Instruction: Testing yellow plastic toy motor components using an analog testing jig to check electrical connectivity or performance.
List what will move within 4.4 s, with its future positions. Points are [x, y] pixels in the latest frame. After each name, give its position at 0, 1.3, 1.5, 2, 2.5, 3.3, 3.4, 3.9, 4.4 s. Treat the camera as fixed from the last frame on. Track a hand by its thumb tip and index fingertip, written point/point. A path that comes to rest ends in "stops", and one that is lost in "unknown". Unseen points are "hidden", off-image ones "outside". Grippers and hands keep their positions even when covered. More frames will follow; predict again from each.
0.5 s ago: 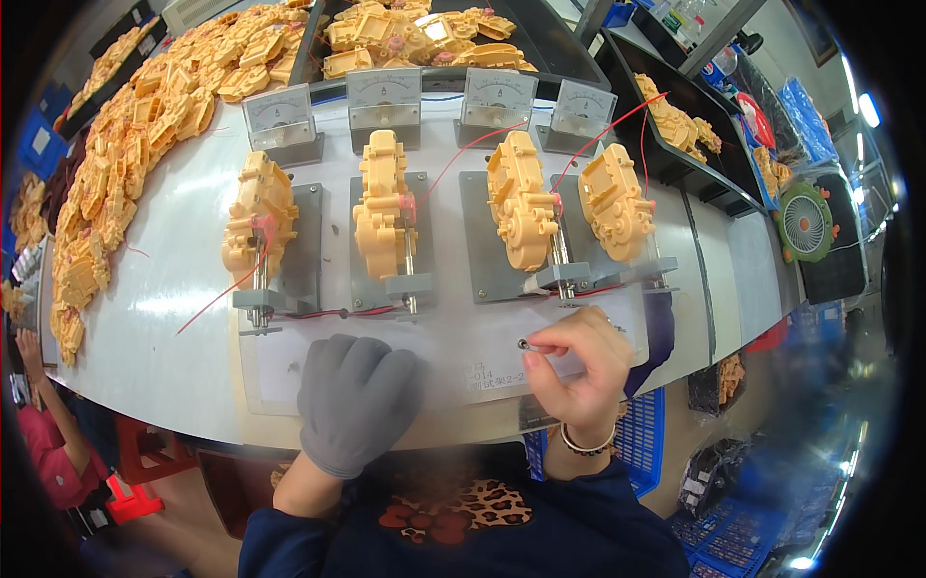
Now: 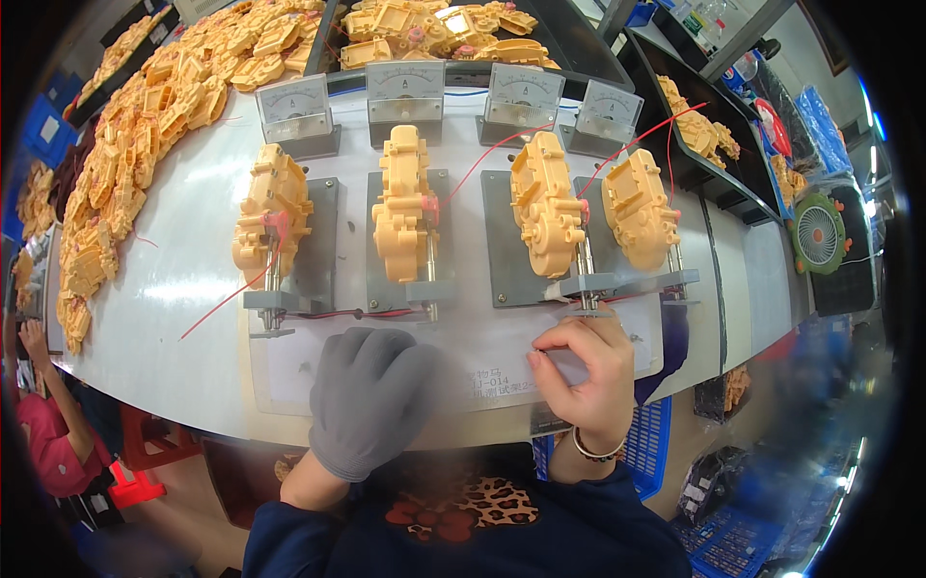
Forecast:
left hand: [424, 371]/[425, 360] [425, 372]/[427, 361] [425, 372]/[427, 362] [426, 371]/[426, 337] [428, 377]/[419, 341] [463, 362]/[469, 308] [458, 363]/[464, 307] [453, 353]/[443, 333] [450, 352]/[431, 345]
right hand: [538, 354]/[549, 350] [547, 354]/[556, 348] [546, 356]/[555, 350] [547, 353]/[558, 326] [549, 355]/[560, 326] [569, 329]/[576, 311] [561, 329]/[570, 310] [568, 331]/[569, 319] [563, 332]/[567, 324]

